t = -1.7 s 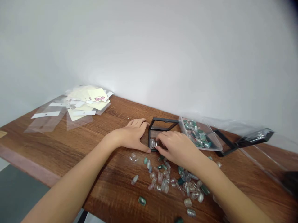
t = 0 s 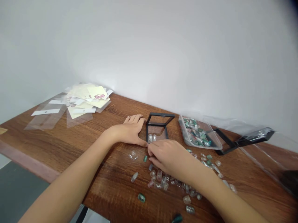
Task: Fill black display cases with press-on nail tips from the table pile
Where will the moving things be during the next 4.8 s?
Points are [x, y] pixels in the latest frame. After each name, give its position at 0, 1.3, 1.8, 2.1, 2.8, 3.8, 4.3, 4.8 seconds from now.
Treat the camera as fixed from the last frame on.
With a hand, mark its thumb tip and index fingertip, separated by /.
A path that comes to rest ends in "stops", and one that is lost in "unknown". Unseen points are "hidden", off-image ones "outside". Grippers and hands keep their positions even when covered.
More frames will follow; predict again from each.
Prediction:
small pale glitter nail tip: hidden [152, 159] [151, 158] [151, 159] [153, 157] [165, 138] stops
right hand: [153, 157]/[153, 156] [156, 159]/[155, 158] [154, 159]/[150, 156] [155, 160]/[149, 160] [157, 157]/[155, 158] [167, 140]/[167, 138] [167, 139]/[169, 139] [145, 166]/[148, 164]

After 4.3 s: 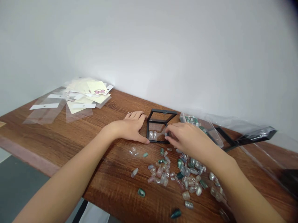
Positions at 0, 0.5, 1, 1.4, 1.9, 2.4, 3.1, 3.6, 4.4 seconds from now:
translucent pinkish nail tip: [135, 172] [135, 172] [135, 171] [137, 169] [139, 166] [141, 167] [139, 173] [138, 173] [139, 167]
right hand: [168, 136]/[170, 136] [146, 162]/[148, 160] [135, 173]/[143, 171] [134, 175]/[135, 170] [144, 168]/[142, 166] [146, 172]/[143, 171] [142, 178]/[143, 172] [140, 181]/[140, 173] [142, 168]/[145, 166]

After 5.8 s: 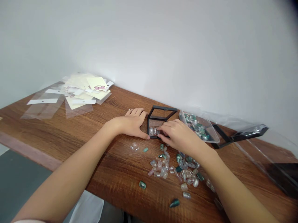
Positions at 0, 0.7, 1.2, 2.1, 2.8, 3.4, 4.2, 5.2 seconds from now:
pearly white nail tip: hidden hidden hidden hidden hidden hidden [177, 150] [155, 129]
left hand: [150, 139]/[148, 116] [150, 139]/[147, 116] [150, 139]/[147, 116] [151, 139]/[148, 117] [151, 139]/[146, 116] [149, 138]/[146, 116] [146, 147]/[148, 119] [146, 148]/[148, 117]
right hand: [160, 135]/[158, 132] [161, 134]/[159, 131] [165, 129]/[163, 129] [232, 182]/[227, 181] [229, 179]/[225, 174] [198, 189]/[198, 181] [176, 156]/[177, 149] [155, 130]/[155, 126]

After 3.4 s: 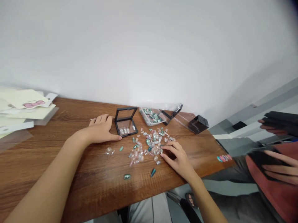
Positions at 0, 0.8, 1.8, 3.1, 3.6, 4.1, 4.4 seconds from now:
pearly white nail tip: hidden [144, 135] [124, 127] stops
left hand: [122, 137]/[113, 120] [120, 145]/[115, 122] [121, 145]/[115, 120] [121, 143]/[114, 121] stops
right hand: [163, 153]/[162, 149] [145, 139]/[145, 134] [125, 128]/[124, 125] [152, 145]/[149, 142] [153, 144]/[151, 143] [153, 145]/[151, 147] [158, 142]/[158, 145]

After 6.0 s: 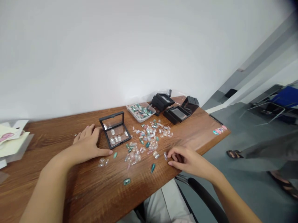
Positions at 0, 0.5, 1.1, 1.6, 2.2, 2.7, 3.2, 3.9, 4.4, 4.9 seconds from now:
clear glitter nail tip: [166, 156] [164, 155] [137, 143] [111, 133] stops
left hand: [112, 151]/[101, 131] [114, 150]/[101, 128] [113, 152]/[102, 127] [113, 153]/[101, 127] [112, 153]/[101, 127] [113, 153]/[101, 128] [113, 153]/[102, 128] [105, 134]/[102, 132] stops
right hand: [170, 161]/[169, 159] [166, 158]/[164, 153] [139, 147]/[136, 141] [109, 137]/[108, 133] [111, 136]/[109, 132] [111, 134]/[108, 132] [112, 133]/[110, 131] [164, 133]/[162, 132] [159, 142]/[156, 142] [156, 142]/[154, 141]

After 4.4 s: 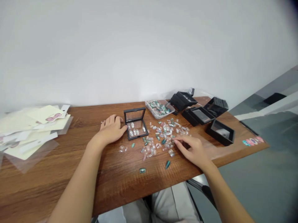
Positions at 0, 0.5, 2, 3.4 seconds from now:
right hand: [177, 141]/[174, 141] [174, 141]/[171, 139] [176, 132]/[174, 130] [172, 132]/[168, 129]

